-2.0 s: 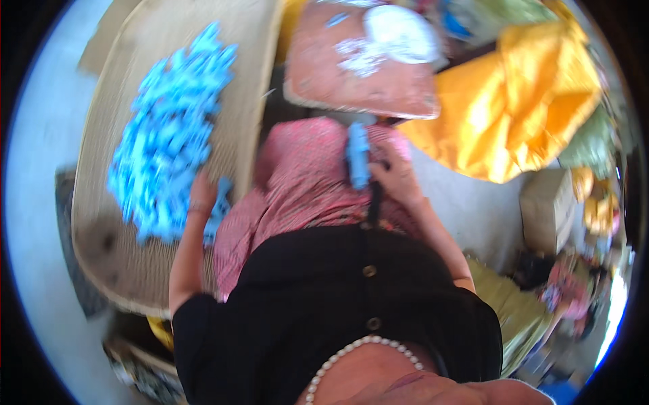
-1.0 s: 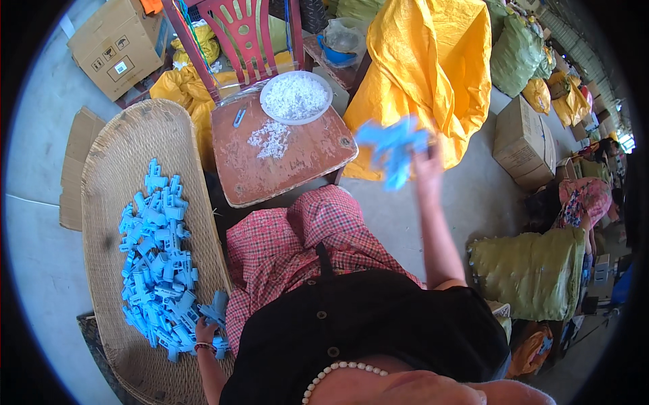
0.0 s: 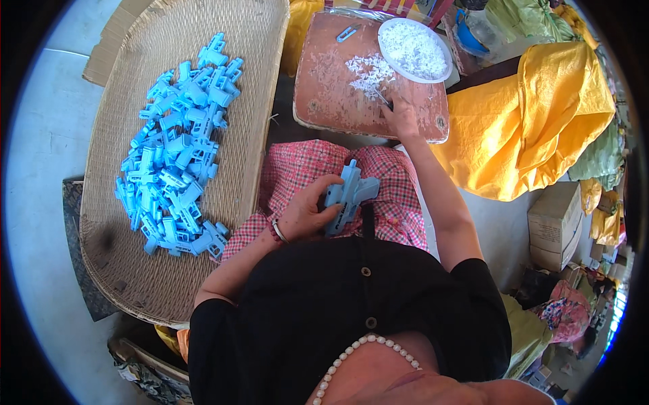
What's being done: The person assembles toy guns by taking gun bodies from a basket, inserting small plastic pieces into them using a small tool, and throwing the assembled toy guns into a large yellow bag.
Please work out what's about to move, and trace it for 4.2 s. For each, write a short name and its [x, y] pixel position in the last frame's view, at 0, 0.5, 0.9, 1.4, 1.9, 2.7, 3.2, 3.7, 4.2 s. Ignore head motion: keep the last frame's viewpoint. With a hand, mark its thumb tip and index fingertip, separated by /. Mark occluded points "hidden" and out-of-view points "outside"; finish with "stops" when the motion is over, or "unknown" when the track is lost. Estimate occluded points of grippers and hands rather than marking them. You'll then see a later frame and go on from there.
blue toy gun: [350, 194] [358, 201] [374, 197] stops
small black-handled screwdriver: [388, 104] [416, 111] [415, 176] [413, 188] [409, 186] [404, 187] [401, 188] [407, 204] [399, 192]
left hand: [334, 207]/[337, 179] [361, 209]/[366, 178] [382, 209]/[384, 177] [383, 212]/[388, 181] [384, 212]/[387, 181] [384, 201]/[388, 182] [384, 200]/[386, 180] [387, 210]/[388, 178] [382, 210]/[386, 179]
right hand: [383, 105]/[389, 98] [404, 111]/[408, 109] [404, 178]/[399, 171] [403, 192]/[402, 192] [394, 188]/[398, 191] unknown

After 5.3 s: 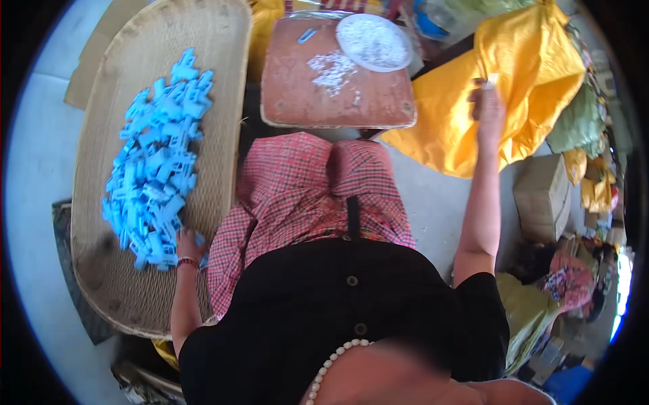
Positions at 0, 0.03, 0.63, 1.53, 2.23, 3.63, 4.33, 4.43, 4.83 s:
blue toy gun: [201, 248] [199, 245] [337, 186] [343, 188] [344, 189] [564, 126] hidden hidden hidden
blue toy gun: hidden hidden hidden hidden hidden [178, 209] [309, 168] [326, 179] [319, 187]
small black-handled screwdriver: hidden hidden [379, 104] [381, 169] [378, 188] hidden [387, 167] [389, 172] [382, 153]
left hand: [205, 247]/[191, 233] [201, 239]/[187, 225] [347, 197]/[347, 165] [358, 188]/[358, 171] [364, 199]/[361, 168] [167, 209]/[158, 211] [296, 191]/[300, 177] [316, 202]/[326, 191] [329, 219]/[337, 213]
right hand: [485, 84]/[475, 81] [460, 87]/[453, 84] [366, 106]/[374, 103] [368, 176]/[365, 174] [380, 190]/[372, 182] [567, 142]/[571, 142] [392, 171]/[391, 159] [390, 176]/[391, 168] [381, 159]/[381, 152]

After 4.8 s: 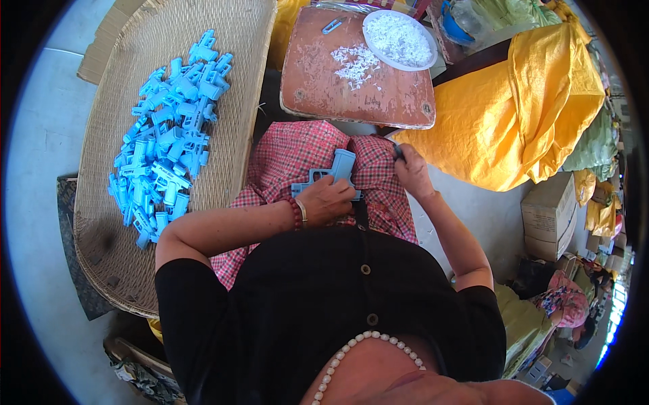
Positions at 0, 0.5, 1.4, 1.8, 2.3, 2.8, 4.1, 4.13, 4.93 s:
blue toy gun: [333, 179] [355, 169] [366, 183] [368, 184] [367, 184] [371, 184] [371, 183] [371, 182] [364, 179]
small black-handled screwdriver: [399, 151] [380, 87] [399, 166] [400, 162] [399, 168] [433, 151] [422, 149] [425, 149] [401, 144]
left hand: [340, 212]/[348, 206] [362, 187]/[370, 155] [372, 196]/[373, 163] [375, 184]/[378, 166] [375, 186]/[376, 166] [380, 197]/[379, 164] [379, 194]/[376, 161] [379, 194]/[375, 161] [374, 186]/[367, 151]
right hand: [397, 157]/[398, 149] [380, 92]/[387, 83] [384, 171]/[386, 172] [384, 164]/[385, 166] [382, 175]/[381, 173] [426, 146]/[418, 144] [400, 148]/[401, 146] [404, 147]/[405, 145] [381, 145]/[378, 134]

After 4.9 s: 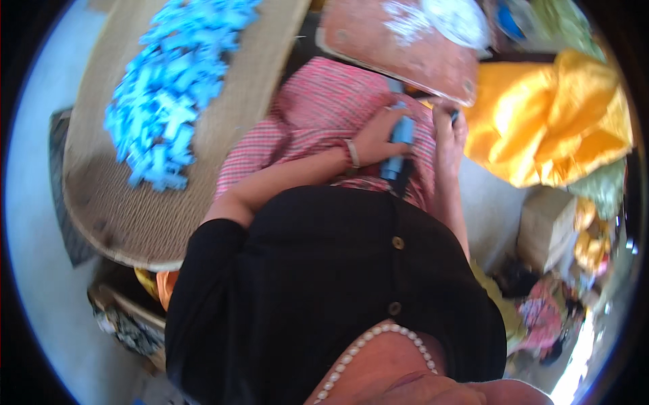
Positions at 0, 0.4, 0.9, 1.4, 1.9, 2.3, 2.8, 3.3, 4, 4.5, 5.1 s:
blue toy gun: [399, 140] [475, 159] [595, 145] hidden hidden hidden hidden hidden hidden hidden hidden
blue toy gun: hidden hidden hidden [178, 109] [288, 65] [406, 135] [410, 137] stops
small black-handled screwdriver: [454, 115] [512, 178] [616, 181] [453, 70] [432, 53] [457, 139] [451, 150] [448, 152] [456, 153] [463, 140] [463, 141]
left hand: [411, 150]/[412, 112] [238, 87]/[241, 72] [198, 95]/[184, 84] [192, 111]/[181, 99] [289, 90]/[275, 51] [404, 156]/[412, 123] [406, 161]/[419, 127] [413, 159]/[423, 134] [414, 165]/[423, 132] stops
right hand: [433, 110]/[433, 98] [503, 162]/[508, 152] [615, 176]/[612, 169] [445, 63]/[441, 64] [426, 51]/[433, 49] [440, 127]/[435, 125] [432, 141]/[427, 138] [429, 148]/[426, 145] [442, 138]/[442, 131] [478, 123]/[475, 113] [474, 121]/[471, 114]

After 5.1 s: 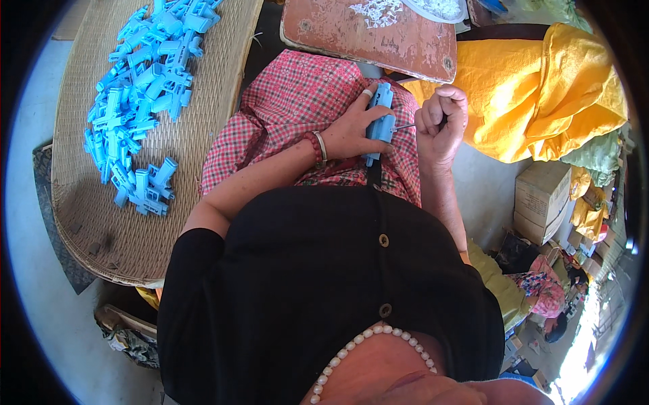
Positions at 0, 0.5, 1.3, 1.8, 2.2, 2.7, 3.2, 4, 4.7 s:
blue toy gun: [381, 122] [380, 121] [501, 135] hidden hidden hidden hidden hidden hidden
blue toy gun: [144, 194] [144, 194] [163, 170] [174, 158] [236, 61] [384, 142] [389, 137] [378, 141] [371, 135]
small black-handled screwdriver: [436, 120] [468, 143] [503, 172] [451, 87] [405, 37] [390, 42] [376, 34] [417, 131] [415, 129]
left hand: [389, 152]/[393, 114] [389, 148]/[391, 112] [157, 164]/[146, 150] [169, 165]/[158, 147] [222, 80]/[212, 52] [358, 131]/[361, 120] [370, 160]/[399, 154] [385, 144]/[386, 112] [384, 131]/[385, 114]
right hand: [445, 97]/[441, 91] [425, 111]/[418, 107] [522, 155]/[530, 141] [585, 108]/[588, 103] [396, 34]/[396, 29] [380, 38]/[383, 35] [373, 37]/[373, 27] [401, 121]/[397, 121] [398, 121]/[395, 120]

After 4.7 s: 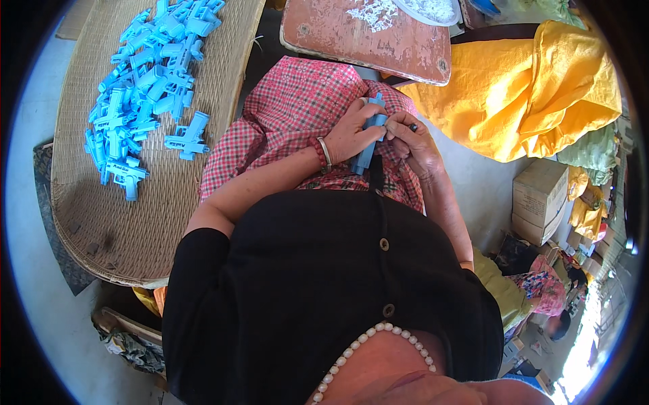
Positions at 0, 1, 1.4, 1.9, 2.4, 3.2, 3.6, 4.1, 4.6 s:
blue toy gun: [370, 133] [370, 134] [365, 135] [568, 134] hidden hidden hidden hidden hidden
blue toy gun: [189, 139] [189, 139] [189, 139] [189, 139] [186, 126] [310, 60] [372, 127] [377, 128] [380, 130]
small black-handled screwdriver: [413, 129] [418, 115] [434, 96] [454, 72] [468, 55] [375, 36] [412, 49] [417, 144] [418, 146]
left hand: [382, 131]/[383, 115] [384, 147]/[381, 112] [356, 124]/[363, 94] [188, 164]/[166, 157] [195, 144]/[180, 142] [297, 110]/[289, 67] [376, 147]/[375, 110] [384, 149]/[382, 111] [390, 148]/[389, 119]
right hand: [395, 121]/[392, 120] [421, 95]/[419, 91] [372, 122]/[374, 100] [577, 151]/[586, 154] [459, 51]/[458, 43] [370, 36]/[371, 27] [396, 47]/[397, 44] [403, 132]/[400, 128] [406, 130]/[404, 126]

